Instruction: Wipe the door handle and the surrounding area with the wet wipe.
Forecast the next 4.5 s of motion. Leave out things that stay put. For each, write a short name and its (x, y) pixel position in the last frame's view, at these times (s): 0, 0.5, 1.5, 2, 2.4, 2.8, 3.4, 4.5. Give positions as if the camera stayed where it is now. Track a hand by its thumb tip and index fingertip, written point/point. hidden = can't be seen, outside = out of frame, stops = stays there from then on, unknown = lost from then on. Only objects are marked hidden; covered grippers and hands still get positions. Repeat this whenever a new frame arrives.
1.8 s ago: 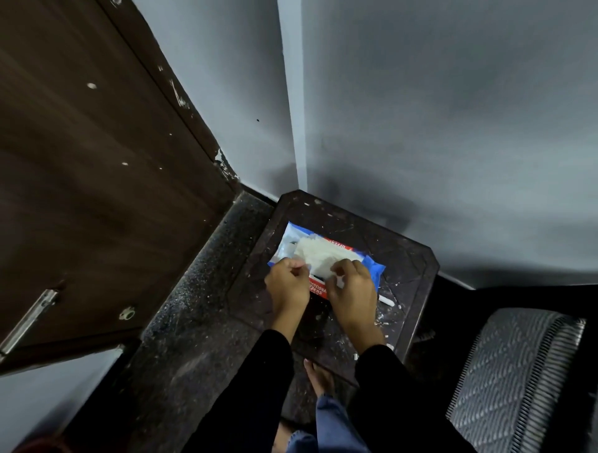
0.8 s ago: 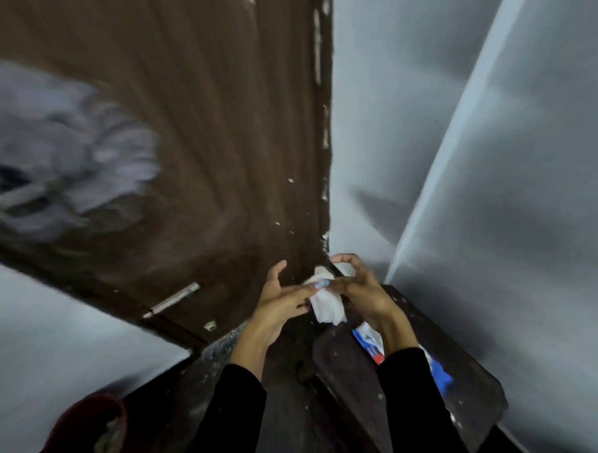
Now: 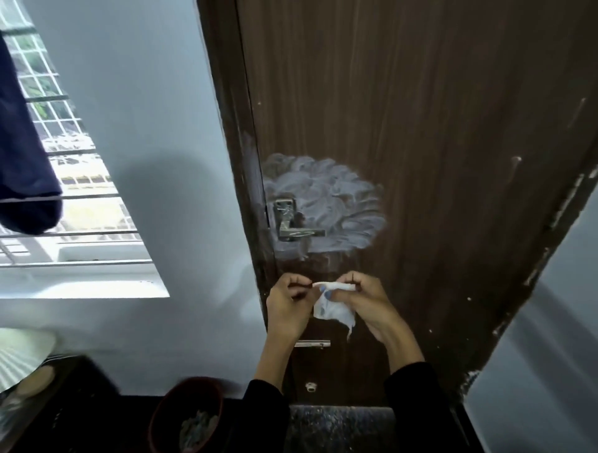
white wet wipe: (335, 305) (312, 238) (304, 226) (301, 227) (296, 227) (286, 224) (282, 223) (279, 241)
left hand: (321, 287)/(312, 285) (276, 252)/(283, 248) (260, 224)/(297, 234) (263, 228)/(295, 237) (266, 230)/(296, 237) (265, 231)/(290, 233) (266, 247)/(285, 255) (249, 229)/(260, 228)
right hand: (326, 296)/(333, 292) (322, 238)/(325, 231) (299, 241)/(298, 225) (301, 242)/(298, 226) (297, 239)/(292, 227) (287, 233)/(280, 224) (281, 231)/(278, 226) (277, 241)/(276, 231)

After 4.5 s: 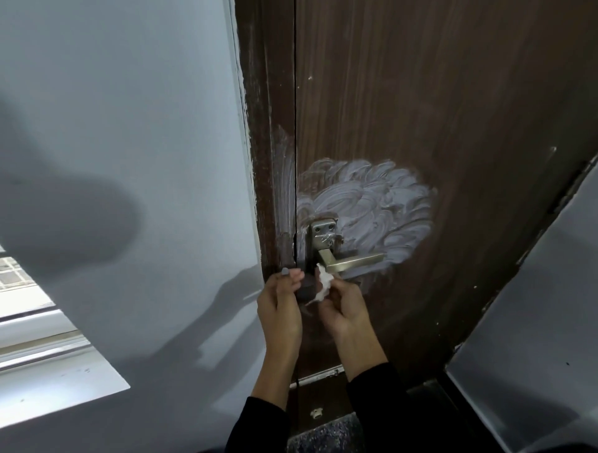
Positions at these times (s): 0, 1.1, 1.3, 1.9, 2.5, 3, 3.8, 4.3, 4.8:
white wet wipe: (323, 281) (335, 234) (317, 241) (323, 226) (332, 222) (326, 219) (312, 232) (309, 231) (302, 274)
left hand: (284, 275)/(301, 270) (285, 261)/(318, 265) (287, 261)/(321, 265) (275, 267)/(305, 269) (282, 259)/(312, 263) (273, 260)/(302, 264) (266, 265)/(295, 269) (263, 268)/(292, 272) (260, 268)/(289, 273)
right hand: (321, 281)/(318, 268) (343, 242)/(338, 233) (324, 245)/(318, 238) (331, 243)/(323, 226) (341, 238)/(333, 221) (328, 235)/(326, 217) (320, 250)/(312, 231) (316, 248)/(309, 236) (303, 287)/(301, 279)

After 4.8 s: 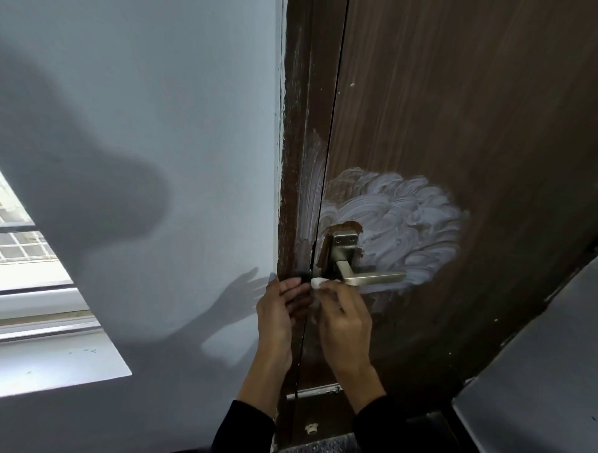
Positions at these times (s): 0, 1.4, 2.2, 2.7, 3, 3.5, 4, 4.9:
white wet wipe: (318, 283) (332, 284) (355, 269) (340, 296) (335, 285) (350, 249) (361, 241) (390, 265)
left hand: (276, 272)/(304, 280) (263, 279)/(293, 286) (278, 278)/(307, 286) (293, 271)/(322, 280) (281, 265)/(309, 270) (338, 289)/(340, 267) (336, 321)/(357, 301) (345, 285)/(335, 265)
right hand: (317, 297)/(316, 288) (319, 314)/(334, 285) (344, 279)/(353, 268) (343, 291)/(346, 284) (339, 297)/(331, 288) (356, 254)/(349, 244) (366, 250)/(362, 236) (391, 287)/(388, 265)

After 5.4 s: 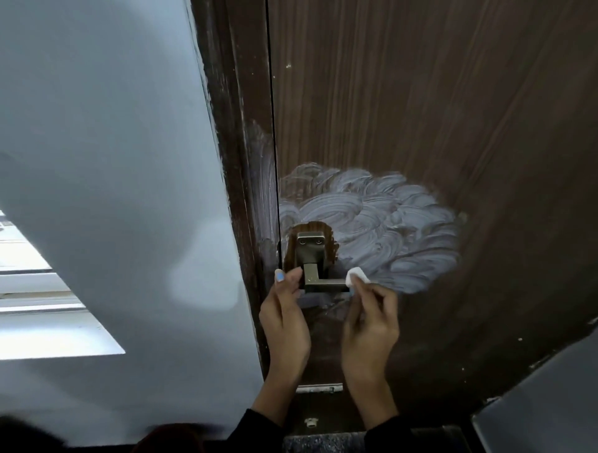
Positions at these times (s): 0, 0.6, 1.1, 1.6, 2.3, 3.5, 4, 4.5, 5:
white wet wipe: (356, 276) (311, 282) (295, 256) (303, 246) (310, 183) (285, 150) (278, 192) (277, 220) (319, 205)
left hand: (278, 276)/(301, 265) (254, 273)/(291, 275) (224, 277)/(261, 279) (275, 278)/(298, 267) (232, 121)/(202, 66) (219, 103)/(193, 43) (220, 106)/(195, 44) (235, 144)/(202, 93) (234, 144)/(205, 92)
right hand: (356, 298)/(359, 274) (305, 308)/(306, 277) (305, 265)/(295, 256) (312, 256)/(304, 245) (312, 206)/(307, 182) (289, 164)/(296, 144) (279, 215)/(275, 194) (285, 232)/(280, 222) (323, 224)/(317, 209)

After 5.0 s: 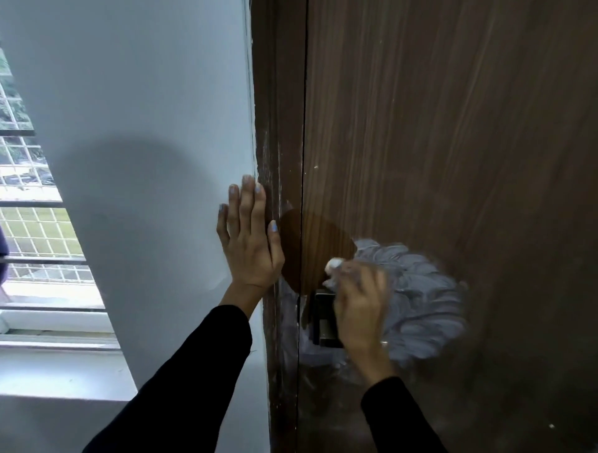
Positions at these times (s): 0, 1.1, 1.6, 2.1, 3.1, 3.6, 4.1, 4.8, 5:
white wet wipe: (335, 267) (368, 258) (375, 247) (371, 270) (408, 256) (367, 279) (373, 288) (381, 274) (375, 291)
left hand: (271, 217)/(255, 181) (273, 196)/(247, 164) stops
right hand: (338, 284)/(333, 270) (363, 278)/(368, 254) (369, 267)/(376, 247) (360, 304)/(368, 268) (390, 282)/(406, 251) (366, 291)/(366, 279) (377, 298)/(375, 285) (381, 280)/(380, 272) (379, 299)/(391, 279)

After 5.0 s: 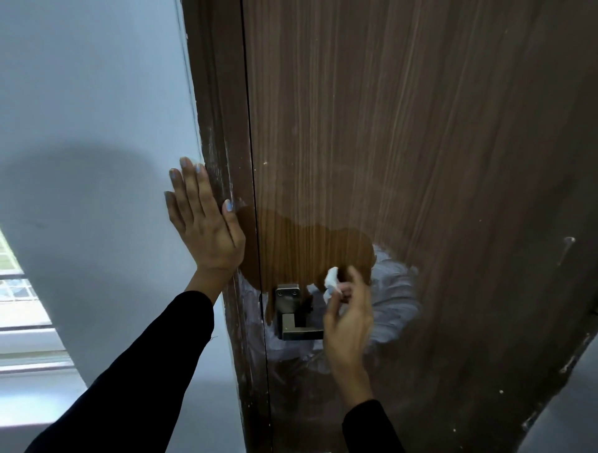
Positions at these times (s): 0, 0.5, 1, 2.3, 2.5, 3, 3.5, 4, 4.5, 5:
white wet wipe: (333, 282) (376, 275) (370, 267) (357, 257) (383, 254) (399, 268) (383, 287) (416, 283) (374, 294) (395, 306)
right hand: (337, 289)/(348, 269) (368, 272)/(378, 271) (368, 278)/(369, 266) (351, 271)/(351, 255) (375, 269)/(377, 254) (396, 278)/(398, 264) (384, 294)/(384, 282) (416, 293)/(419, 279) (376, 301)/(377, 290) (398, 316)/(398, 304)

